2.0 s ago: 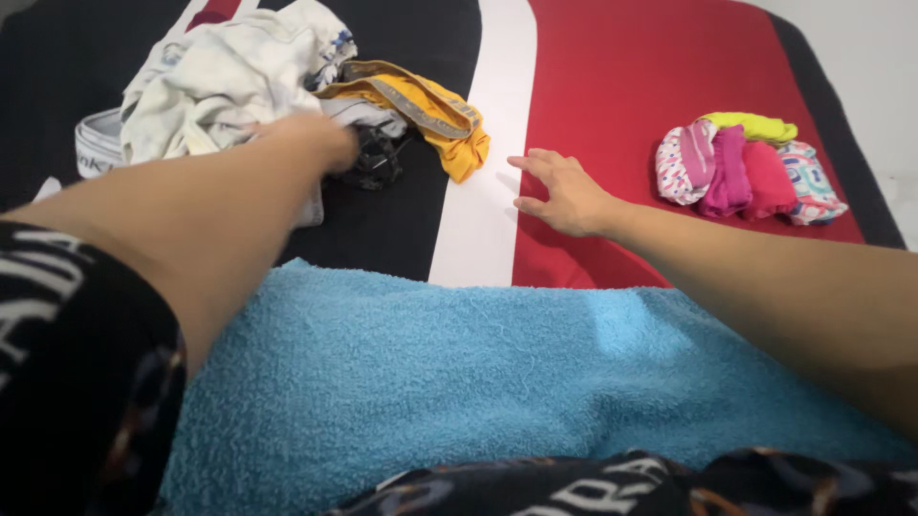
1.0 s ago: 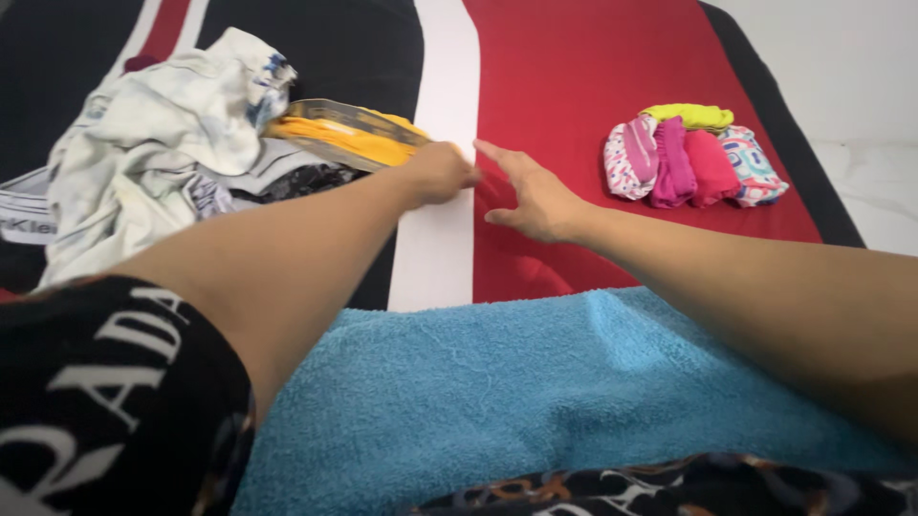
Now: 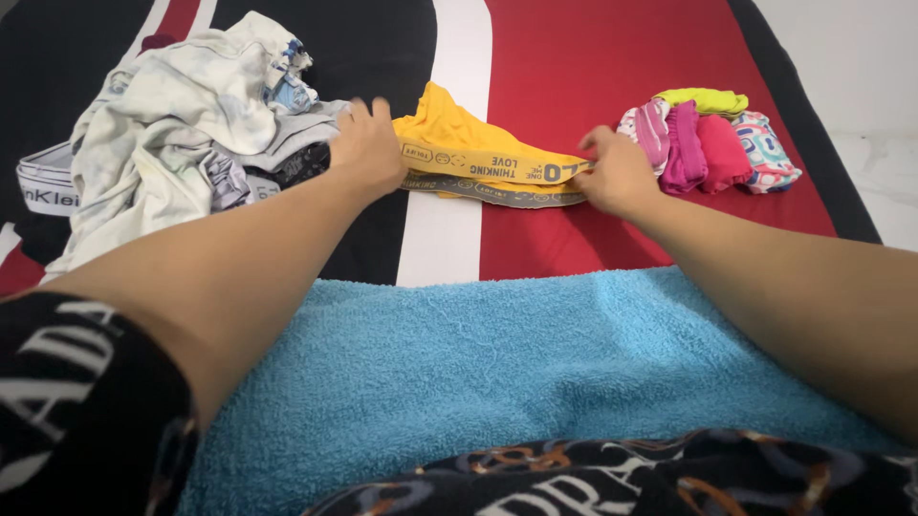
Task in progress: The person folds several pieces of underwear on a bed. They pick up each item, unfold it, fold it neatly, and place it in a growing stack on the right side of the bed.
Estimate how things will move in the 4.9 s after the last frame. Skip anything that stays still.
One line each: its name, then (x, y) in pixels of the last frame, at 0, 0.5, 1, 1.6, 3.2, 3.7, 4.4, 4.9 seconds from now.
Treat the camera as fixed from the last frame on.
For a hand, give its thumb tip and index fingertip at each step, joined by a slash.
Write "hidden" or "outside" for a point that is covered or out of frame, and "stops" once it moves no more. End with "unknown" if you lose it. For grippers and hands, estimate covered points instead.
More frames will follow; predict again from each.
yellow boxer briefs: (480, 155) (478, 149) (468, 157) (463, 166) (478, 134) (483, 166) stops
heap of white and grey clothes: (184, 143) (184, 143) (184, 143) (184, 143) (184, 143) (184, 143) (174, 137) (170, 116)
bunch of colorful rolled underwear: (706, 143) (706, 143) (706, 143) (706, 143) (706, 143) (706, 143) (718, 133) (721, 132)
left hand: (390, 158)/(382, 127) (367, 153)/(367, 153) (358, 156)/(374, 151) (380, 156)/(394, 172) (359, 200)/(361, 200) (368, 223)/(364, 229) (330, 170)/(334, 147) (268, 175)/(283, 146)
right hand: (581, 174)/(589, 151) (612, 150)/(601, 145) (615, 136)/(600, 130) (577, 159)/(562, 162) (626, 150)/(609, 168) (615, 192)/(619, 196) (646, 156)/(642, 130) (603, 167)/(591, 135)

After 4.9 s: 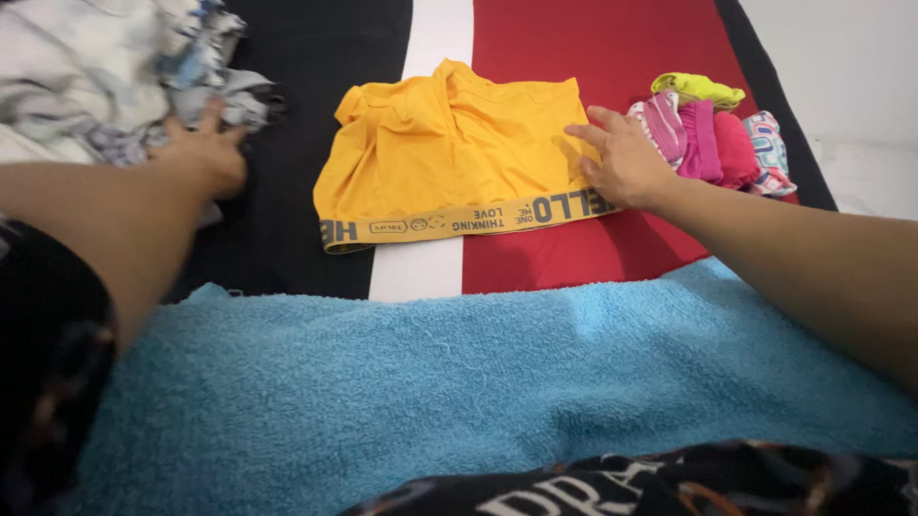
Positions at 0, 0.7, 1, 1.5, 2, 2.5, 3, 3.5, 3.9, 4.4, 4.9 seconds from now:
yellow boxer briefs: (459, 158) (456, 153) (448, 153) (451, 155) (444, 178) (437, 189) (444, 190) (433, 186) (477, 131) (480, 164) (528, 152)
heap of white and grey clothes: (100, 89) (41, 106) stops
left hand: (225, 157)/(243, 126) (367, 124)/(309, 117) (300, 127)/(279, 150) (356, 230)/(358, 238) (374, 157)/(357, 139) (266, 189)/(270, 195) (392, 134)/(375, 133) (403, 138)/(391, 152) (355, 66)/(366, 66) (399, 139)/(393, 158) (466, 174)/(457, 207)
right hand: (582, 163)/(572, 128) (567, 185)/(597, 142) (580, 201)/(601, 159) (518, 230)/(507, 179) (592, 178)/(589, 179) (601, 171)/(599, 169) (604, 128)/(595, 125) (493, 179)/(489, 182) (595, 61)/(557, 71) (568, 77)/(540, 84) (599, 51)/(562, 57)

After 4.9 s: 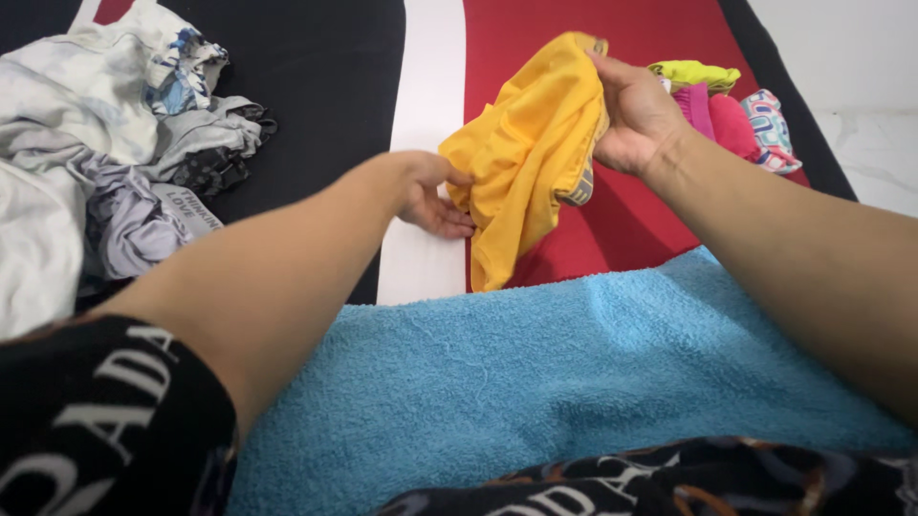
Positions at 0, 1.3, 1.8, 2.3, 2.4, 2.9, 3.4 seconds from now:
yellow boxer briefs: (528, 151) (467, 16) (469, 150) (465, 172) (453, 172) (475, 173) (452, 188)
right hand: (591, 47)/(555, 56) (610, 33)/(602, 29) (563, 182)/(577, 190) (545, 175)/(544, 165) (536, 186)/(528, 170) (549, 145)/(556, 157) (525, 163)/(503, 141)

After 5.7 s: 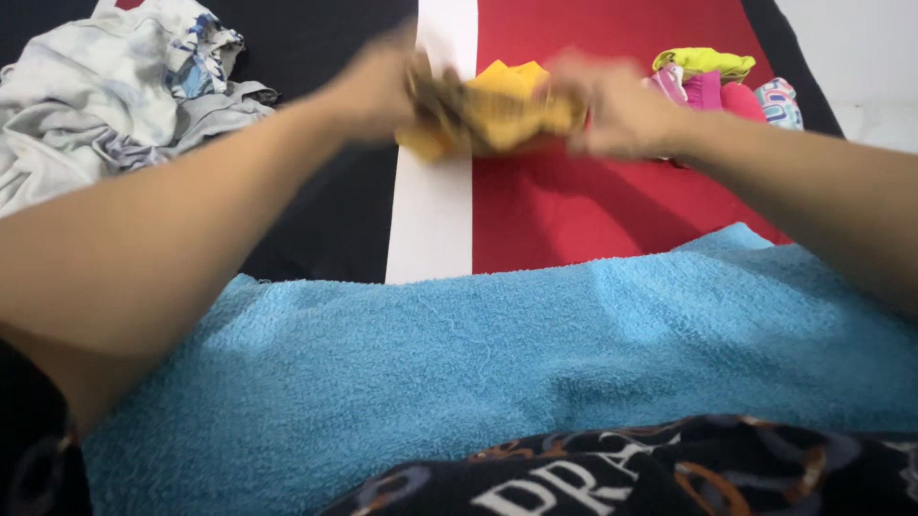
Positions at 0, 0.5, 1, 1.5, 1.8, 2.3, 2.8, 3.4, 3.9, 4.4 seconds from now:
yellow boxer briefs: (491, 112) (491, 135) (484, 27) (486, 151) (485, 153) (489, 157) (505, 183) (504, 178) (512, 185) (506, 192)
left hand: (443, 137)/(460, 117) (428, 125)/(454, 123) unknown
right hand: (573, 136)/(546, 93) (555, 144)/(554, 128) (611, 28)/(601, 20) (579, 144)/(585, 159) (550, 168)/(554, 171) (560, 194)/(558, 194) (581, 164)/(589, 171) (583, 161)/(589, 166) (596, 145)/(613, 113) (591, 152)/(596, 136)

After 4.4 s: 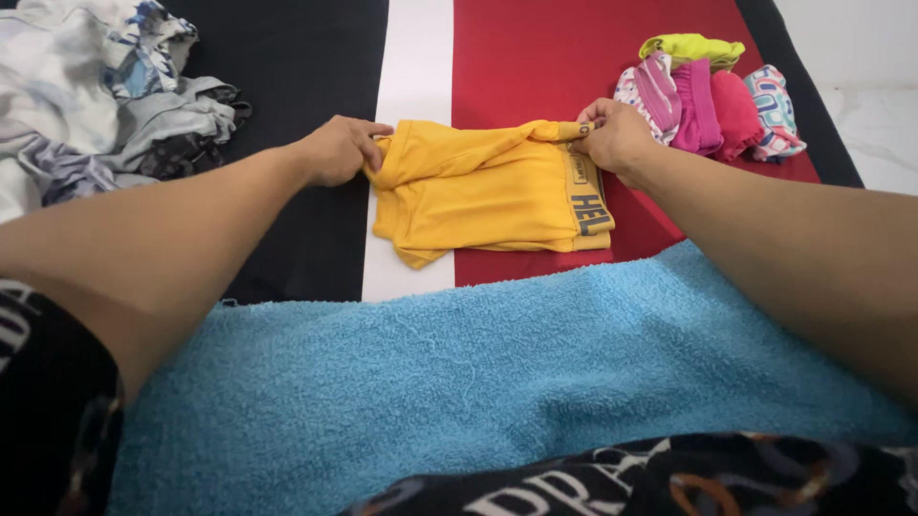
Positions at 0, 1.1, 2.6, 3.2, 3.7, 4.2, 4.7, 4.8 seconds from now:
yellow boxer briefs: (488, 191) (500, 195) (535, 187) (526, 181) (494, 183) (501, 184) (489, 176) (490, 174)
left hand: (351, 160)/(380, 162) (454, 166)/(433, 163) (505, 111)/(501, 146) (489, 158)/(478, 165) (512, 142)/(497, 144) (509, 143)/(498, 141) (475, 172)/(466, 150) (468, 172)/(468, 162)
right hand: (572, 147)/(577, 131) (582, 140)/(588, 110) (477, 187)/(510, 162) (471, 208)/(479, 200) (499, 209)/(508, 205) (503, 189)/(533, 186) (492, 195)/(518, 176) (491, 195)/(511, 175)

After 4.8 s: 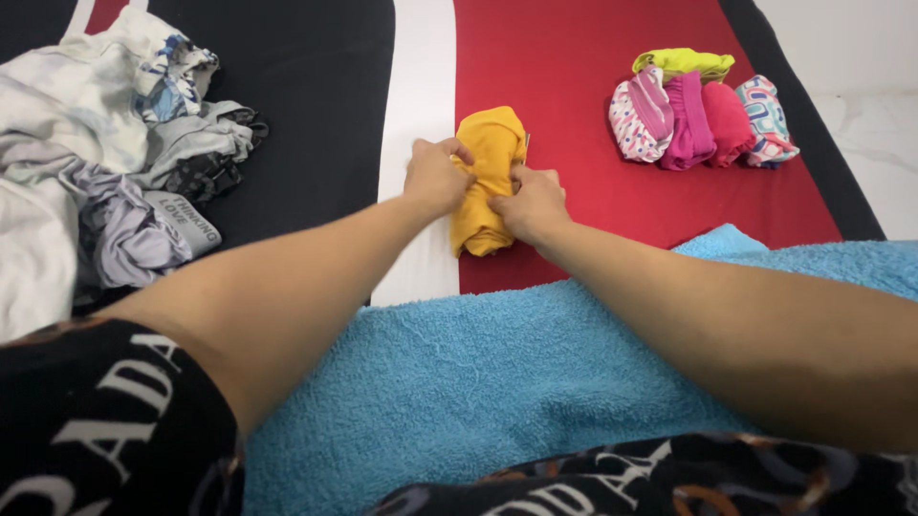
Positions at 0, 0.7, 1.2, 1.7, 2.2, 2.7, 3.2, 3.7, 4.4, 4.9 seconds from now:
yellow boxer briefs: (488, 181) (475, 185) (482, 175) (480, 174) (484, 175) (499, 155) (490, 146) (446, 129) (459, 97) (501, 101)
left hand: (466, 178)/(465, 168) (482, 166)/(472, 170) (482, 147)/(486, 162) (482, 158)/(474, 153) (480, 156)/(479, 154) (483, 108)/(507, 127) (463, 85)/(515, 94) (391, 71)/(441, 64) (408, 68)/(440, 59) (446, 120)/(478, 104)
right hand: (489, 202)/(508, 181) (490, 172)/(483, 170) (505, 147)/(496, 160) (501, 140)/(492, 157) (496, 151)/(499, 156) (544, 109)/(496, 114) (509, 117)/(468, 134) (489, 113)/(463, 172) (496, 150)/(468, 147) (552, 97)/(504, 81)

